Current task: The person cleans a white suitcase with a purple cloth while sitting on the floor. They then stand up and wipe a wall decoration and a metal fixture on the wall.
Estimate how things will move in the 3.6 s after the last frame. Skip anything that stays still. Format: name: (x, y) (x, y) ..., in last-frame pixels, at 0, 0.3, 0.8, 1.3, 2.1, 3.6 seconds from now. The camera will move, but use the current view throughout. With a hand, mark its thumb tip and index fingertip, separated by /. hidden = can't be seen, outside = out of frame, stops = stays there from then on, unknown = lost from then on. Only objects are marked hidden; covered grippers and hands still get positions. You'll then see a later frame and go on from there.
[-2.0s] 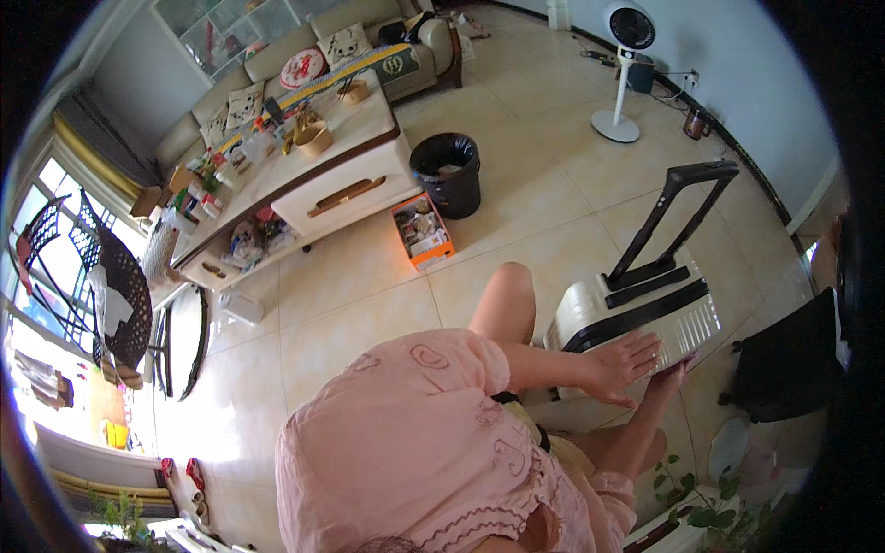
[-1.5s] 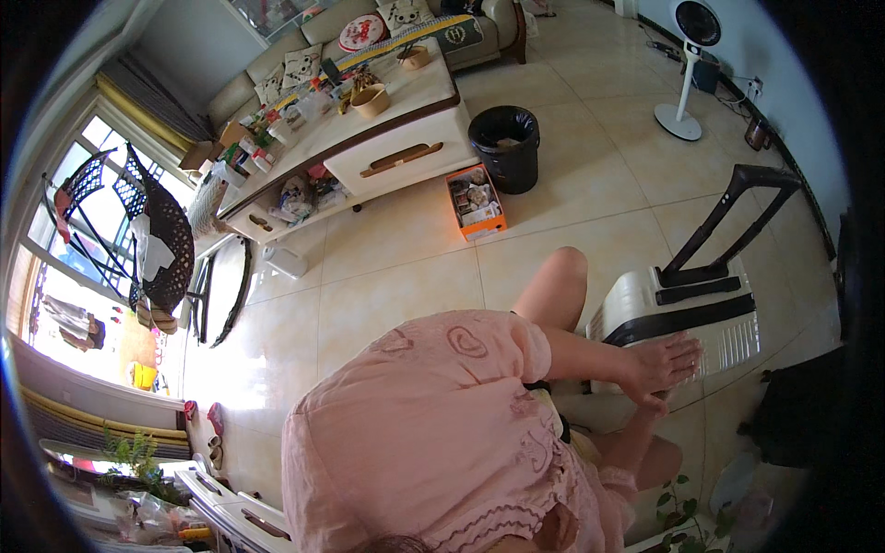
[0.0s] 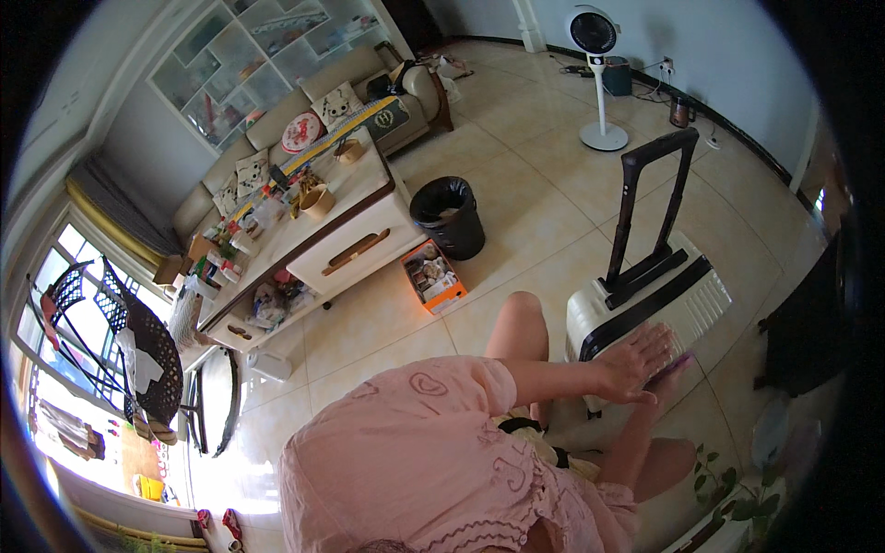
white hard-shell suitcase: (647, 312) (647, 310) (648, 312) (645, 312) (653, 322) (653, 342)
purple cleaning cloth: (680, 364) (683, 360) (685, 357) (650, 388) (647, 352) (608, 368)
left hand: (653, 404)/(667, 349) (653, 404)/(666, 349) (654, 403)/(666, 347) (651, 400)/(667, 348) (637, 367)/(654, 325) (643, 341)/(657, 323)
right hand: (694, 360)/(677, 339) (696, 356)/(685, 333) (702, 356)/(690, 336) (651, 374)/(646, 357) (636, 350)/(642, 336) (584, 355)/(596, 355)

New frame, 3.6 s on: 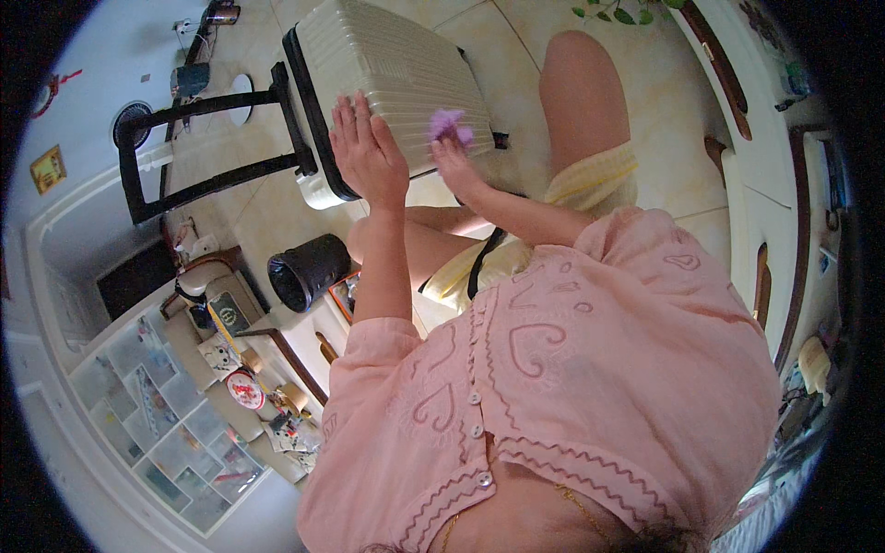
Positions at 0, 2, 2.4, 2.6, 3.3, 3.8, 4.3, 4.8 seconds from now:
white hard-shell suitcase: (384, 100) (340, 125) (334, 121) (342, 121) (351, 108) (355, 101) (351, 110) (362, 128)
purple cleaning cloth: (448, 129) (357, 57) (356, 10) (368, 29) outside (457, 30) outside (405, 34)
left hand: (378, 118)/(361, 95) (410, 147)/(388, 120) (410, 151)/(383, 124) (414, 158)/(374, 126) (403, 91)/(360, 71) (351, 105)/(352, 86) (418, 132)/(381, 95) (386, 124)/(337, 121)
right hand: (426, 162)/(432, 142) (378, 91)/(356, 79) (367, 30)/(356, 19) (383, 51)/(371, 39) (392, 20)/outside (440, 29)/(448, 28) (398, 16)/(402, 17) (403, 41)/(414, 44)

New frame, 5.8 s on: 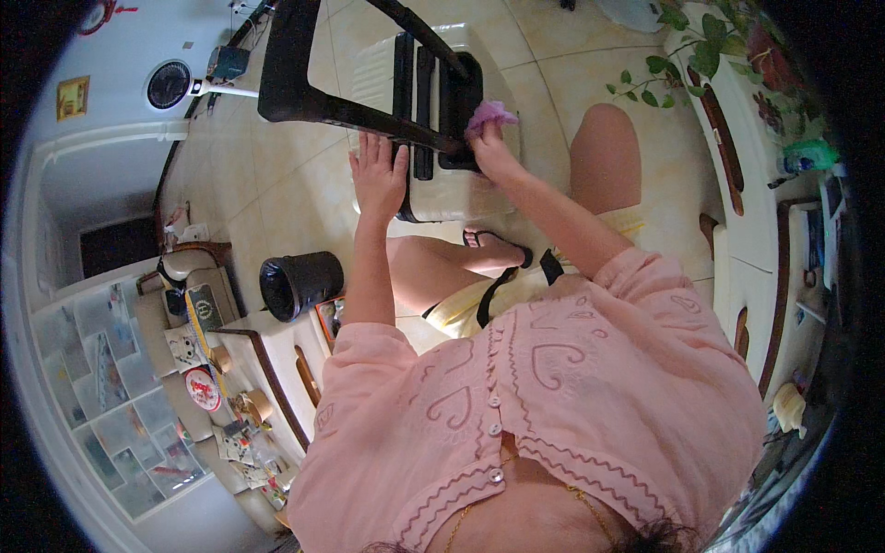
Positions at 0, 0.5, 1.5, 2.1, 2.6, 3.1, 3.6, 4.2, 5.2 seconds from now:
white hard-shell suitcase: (431, 122) (428, 126) (468, 40) (477, 32) stops
purple cleaning cloth: (488, 118) (483, 110) (531, 29) (550, 113) (232, 38) (211, 6) outside hidden hidden
left hand: (404, 151)/(386, 129) (405, 151)/(384, 125) (476, 51)/(442, 35) (441, 37)/(441, 41) (222, 22)/(241, 16) (191, 3)/(201, 2) unknown
right hand: (469, 123)/(484, 100) (470, 128)/(470, 102) (537, 41)/(538, 37) (532, 63)/(521, 79) (197, 28)/(222, 23) outside outside unknown

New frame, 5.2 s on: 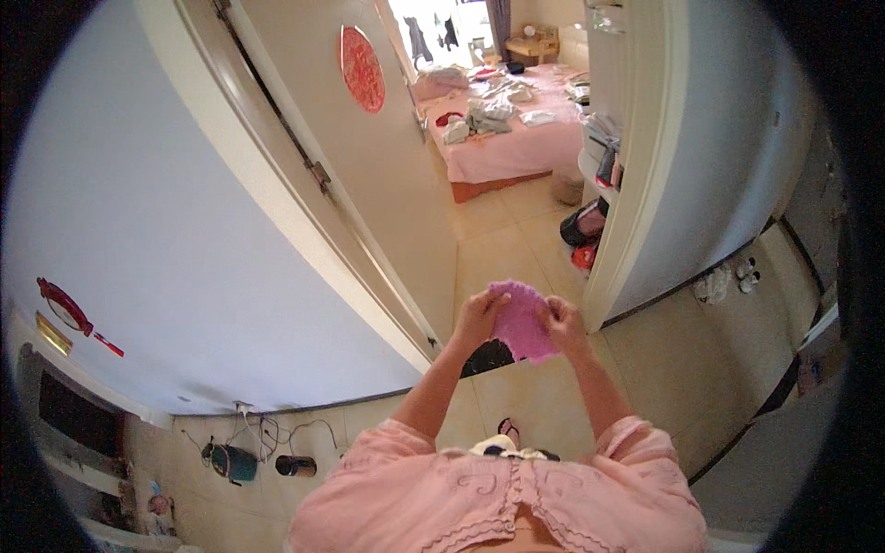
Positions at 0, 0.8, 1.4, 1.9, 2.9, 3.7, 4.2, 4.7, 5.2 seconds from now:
purple cleaning cloth: (521, 321) (477, 179) (411, 145) (317, 92) (265, 43) (251, 64) (318, 176) (295, 98) (332, 182)
left hand: (505, 294)/(506, 302) (455, 166)/(456, 162) (401, 145)/(397, 145) (304, 102)/(291, 88) (275, 67)/(262, 43) (263, 91)/(246, 66) (333, 183)/(308, 179) (310, 119)/(293, 95) (348, 192)/(325, 187)
right hand: (536, 305)/(540, 313) (474, 164)/(462, 168) (420, 135)/(418, 134) (325, 85)/(315, 69) (290, 70)/(283, 39) (278, 88)/(268, 60) (349, 179)/(331, 165) (325, 120)/(309, 97) (361, 182)/(343, 172)

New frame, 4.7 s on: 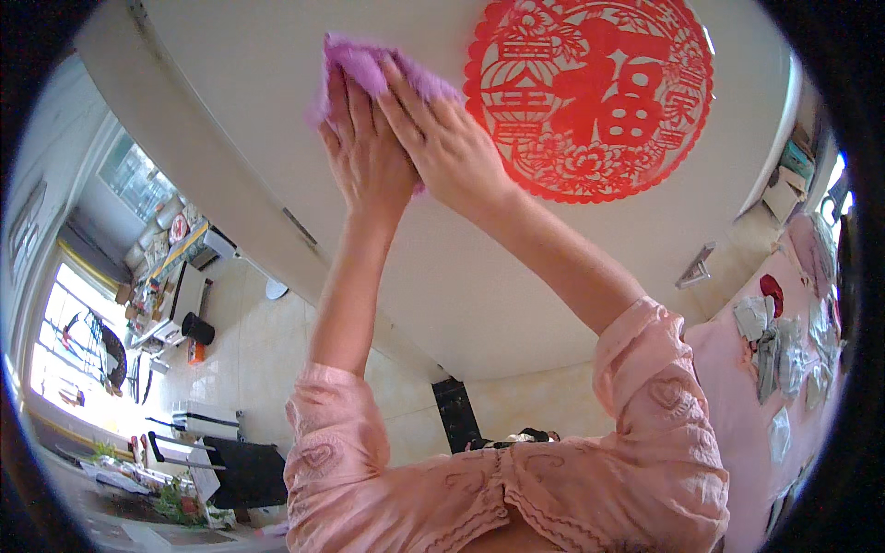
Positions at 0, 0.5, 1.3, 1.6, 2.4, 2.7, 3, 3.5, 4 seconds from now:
purple cleaning cloth: (376, 86) (419, 216) (366, 243) (382, 249) (405, 267) (410, 268) (312, 194) (445, 239) (423, 223)
left hand: (415, 125)/(380, 77) (436, 241)/(415, 211) (385, 259)/(360, 234) (400, 263)/(380, 239) (416, 304)/(393, 284) (407, 309)/(383, 292) (387, 178)/(347, 157) (474, 240)/(459, 214) (458, 222)/(430, 192)
right hand: (413, 151)/(387, 101) (446, 254)/(422, 227) (392, 273)/(362, 252) (408, 274)/(378, 251) (381, 369)/(347, 333) (387, 374)/(356, 346) (481, 297)/(456, 268) (519, 233)/(506, 203) (513, 234)/(499, 205)

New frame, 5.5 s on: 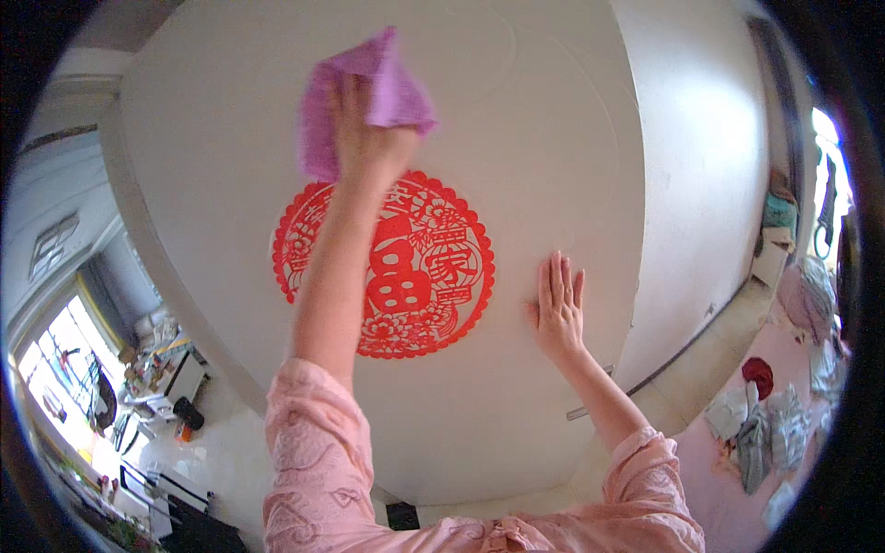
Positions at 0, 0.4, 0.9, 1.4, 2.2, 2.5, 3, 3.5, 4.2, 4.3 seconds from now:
purple cleaning cloth: (362, 105) (370, 96) (277, 167) (497, 188) (564, 313) (560, 235) (548, 313) (547, 364) (526, 376) (516, 358)
left hand: (421, 112)/(386, 61) (391, 101)/(365, 73) (311, 151)/(276, 127) (535, 199)/(522, 160) (582, 319)/(586, 289) (584, 245)/(587, 213) (577, 321)/(574, 293) (563, 377)/(564, 349) (537, 390)/(522, 367) (531, 373)/(515, 349)
right hand: (526, 302)/(545, 262) (524, 303)/(540, 263) (526, 301)/(542, 262) (535, 311)/(532, 272) (583, 375)/(574, 359) (616, 310)/(609, 297) (561, 323)/(560, 287) (545, 388)/(548, 354) (520, 404)/(507, 377) (513, 385)/(498, 355)

